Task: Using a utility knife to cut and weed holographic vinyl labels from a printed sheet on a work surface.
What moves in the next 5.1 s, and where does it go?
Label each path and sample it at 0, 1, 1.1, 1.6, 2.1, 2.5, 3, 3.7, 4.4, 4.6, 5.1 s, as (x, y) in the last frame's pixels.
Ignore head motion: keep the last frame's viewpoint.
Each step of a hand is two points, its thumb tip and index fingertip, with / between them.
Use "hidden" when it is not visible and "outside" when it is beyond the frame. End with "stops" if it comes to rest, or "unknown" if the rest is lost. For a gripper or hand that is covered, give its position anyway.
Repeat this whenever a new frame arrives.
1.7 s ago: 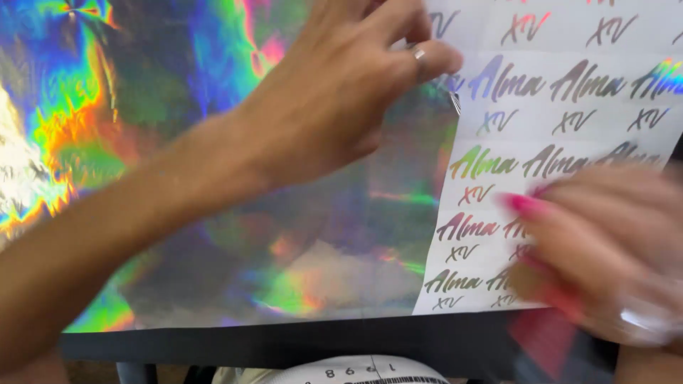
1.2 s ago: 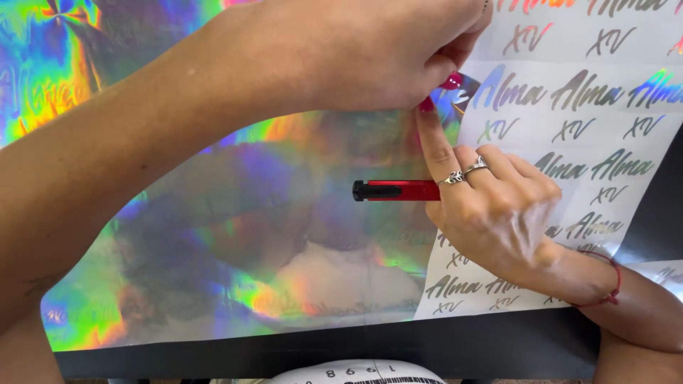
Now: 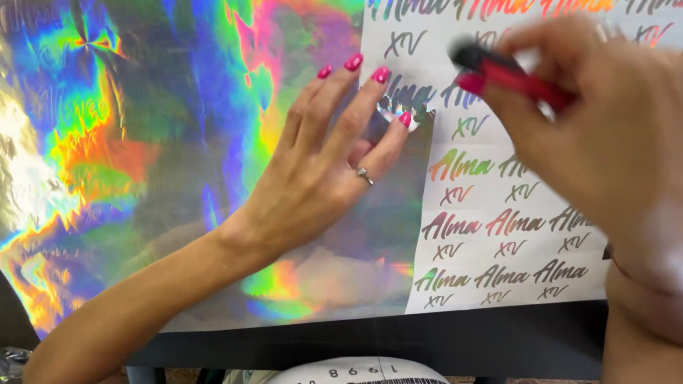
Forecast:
red utility knife: (528, 85) (432, 46) (432, 47) (439, 28) (644, 69) (584, 198) (502, 121) (474, 102) (499, 96) (545, 64) (453, 48)
excess holographic vinyl strip: (406, 115) (403, 108) (405, 112) (419, 113) (423, 115) (420, 112) (415, 109) (418, 116) (421, 111) (427, 113) (426, 117)
left hand: (359, 132)/(398, 122) (359, 111)/(381, 90) (360, 122)/(383, 111) (387, 125)/(404, 96) (398, 116)/(416, 110) (383, 121)/(406, 119) (372, 107)/(413, 99) (377, 108)/(414, 99) (399, 112)/(411, 98) (421, 132)/(416, 112) (419, 131)/(413, 128)
right hand: (471, 89)/(496, 60) (399, 74)/(445, 66) (393, 72)/(442, 61) (400, 57)/(461, 67) (540, 60)/(527, 94) (556, 174)/(512, 157) (450, 120)/(462, 99) (440, 111)/(444, 109) (456, 100)/(469, 82) (457, 68)/(492, 64) (413, 75)/(465, 69)

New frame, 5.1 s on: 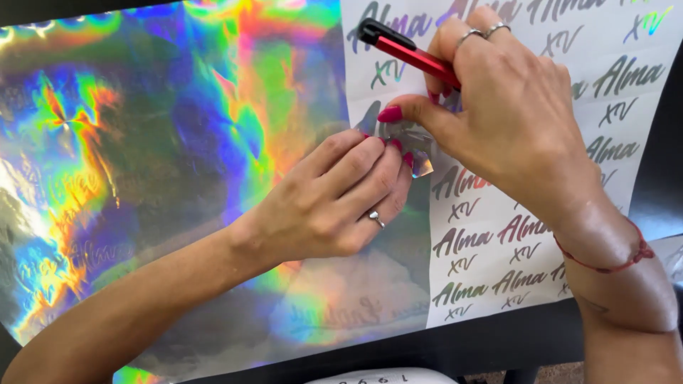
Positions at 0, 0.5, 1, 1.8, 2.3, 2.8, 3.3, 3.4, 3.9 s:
red utility knife: (432, 65) (427, 71) (429, 72) (428, 70) (442, 65) (466, 46) (447, 52) (450, 49) (440, 60)
left hand: (407, 170)/(400, 167) (422, 202)/(409, 176) (420, 195)/(406, 186) (418, 195)/(414, 178) (420, 195)/(401, 179) (402, 186)/(399, 177) (399, 190)/(401, 177) (400, 187)/(400, 177) (413, 196)/(402, 176)
right hand: (395, 98)/(448, 86) (398, 96)/(449, 91) (403, 95)/(448, 90) (405, 93)/(453, 89) (423, 105)/(473, 97) (443, 94)/(481, 91) (436, 101)/(473, 94) (434, 97)/(472, 90) (418, 110)/(466, 99)

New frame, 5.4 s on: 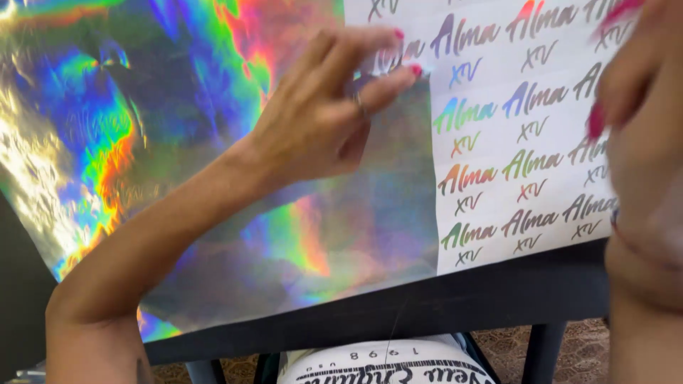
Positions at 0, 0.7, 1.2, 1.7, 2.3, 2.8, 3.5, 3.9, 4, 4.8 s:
red utility knife: hidden (402, 166) (399, 168) (398, 169) (396, 170) (395, 172) (391, 170) (392, 172) (392, 173) (383, 173)
excess holographic vinyl strip: (400, 80) (398, 69) (408, 63) (406, 66) (418, 68) (416, 68) (421, 96) (403, 71) (405, 71) (408, 88)
left hand: (354, 101)/(406, 74) (381, 69)/(396, 62) (389, 52)/(407, 52) (382, 68)/(404, 56) (396, 59)/(425, 35) (402, 56)/(420, 53) (409, 100)/(417, 96) (365, 63)/(409, 43) (363, 62)/(412, 40) (379, 63)/(412, 66)
right hand: (632, 57)/(579, 85) (448, 149)/(399, 92) (450, 145)/(399, 92) (436, 130)/(400, 94) (434, 127)/(403, 91) (409, 123)/(392, 97) (403, 127)/(409, 156) (412, 123)/(382, 101) (407, 120)/(381, 99) (404, 125)/(406, 163)

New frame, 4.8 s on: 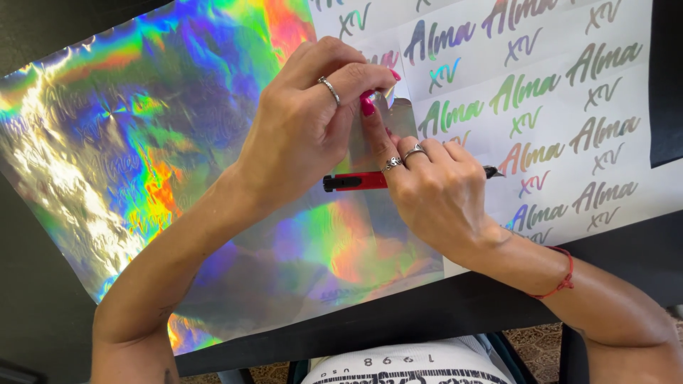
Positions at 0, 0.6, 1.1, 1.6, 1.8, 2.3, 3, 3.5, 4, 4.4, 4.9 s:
red utility knife: (381, 180) (379, 181) (379, 182) (379, 182) (382, 182) (587, 138) outside outside outside outside outside
excess holographic vinyl strip: (386, 98) (381, 80) (381, 82) (379, 91) (384, 89) (376, 92) (359, 90) (365, 93) (368, 91) (365, 93) (369, 103)
left hand: (355, 77)/(386, 77) (330, 85)/(375, 37) (334, 84)/(344, 84) (307, 108)/(342, 98) (321, 99)/(344, 96) (345, 105)/(348, 94) (341, 103)/(346, 93) (350, 103)/(350, 96) (355, 103)/(352, 93) (343, 111)/(345, 96) (344, 118)/(350, 108)
right hand: (396, 131)/(403, 167) (394, 138)/(364, 113) (405, 138)/(369, 112) (407, 135)/(369, 111) (406, 133)/(371, 109) (588, 148)/(527, 89) outside (379, 3)/(406, 9) outside (359, 62)/(401, 18) (348, 57)/(395, 21)

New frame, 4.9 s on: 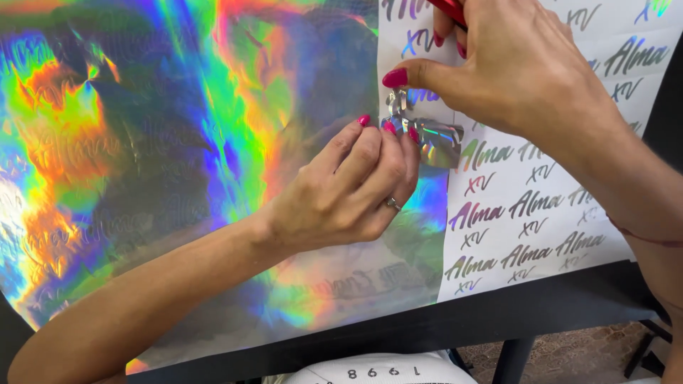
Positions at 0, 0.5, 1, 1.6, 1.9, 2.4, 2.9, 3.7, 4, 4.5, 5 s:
red utility knife: (450, 9) (449, 18) (438, 6) (427, 2) (433, 5) (425, 17) (423, 9) (425, 5) (426, 7) (427, 9) (421, 117)
left hand: (405, 153)/(408, 140) (399, 162)/(414, 150) (402, 162)/(415, 151) (411, 149)/(388, 157) (404, 151)/(404, 146) (406, 150)/(405, 143) (402, 152)/(407, 146) (397, 155)/(405, 150) (396, 157)/(406, 149) (391, 157)/(405, 149) (399, 158)/(419, 149)
right hand: (395, 74)/(461, 53) (392, 76)/(458, 58) (426, 82)/(468, 54) (399, 90)/(429, 54) (419, 94)/(446, 48) (389, 80)/(444, 48) (385, 58)/(443, 56) (408, 80)/(441, 55) (413, 79)/(432, 57) (424, 77)/(442, 60) (488, 71)/(480, 29)

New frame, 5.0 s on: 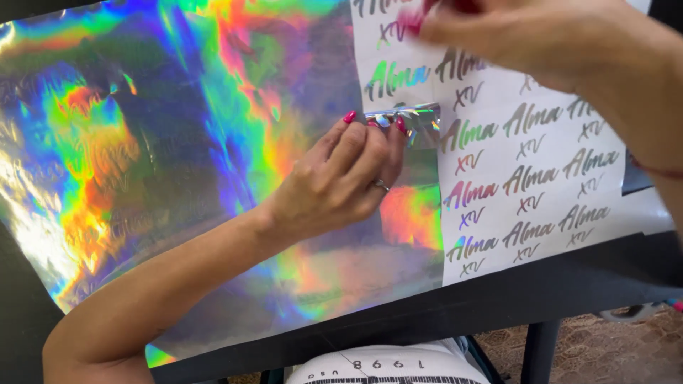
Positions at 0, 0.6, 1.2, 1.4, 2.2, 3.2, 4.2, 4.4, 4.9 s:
red utility knife: (401, 104) (408, 204) (407, 198) (407, 197) (405, 206) (410, 192) outside outside outside
excess holographic vinyl strip: (413, 124) (398, 116) (408, 113) (410, 122) (408, 120) (404, 118) (408, 117) stops
left hand: (380, 139)/(396, 129) (360, 115)/(345, 130) (376, 104)/(382, 106) (375, 109)/(381, 116) (386, 115)/(402, 107) (417, 147)/(411, 128) (386, 146)/(396, 130) stops
right hand: (460, 56)/(445, 18) (438, 185)/(390, 140) (431, 176)/(388, 131) (431, 181)/(394, 146) (418, 168)/(405, 133) (433, 172)/(414, 138) (449, 39)/(477, 16) (444, 42)/(472, 23) (454, 30)/(484, 12)

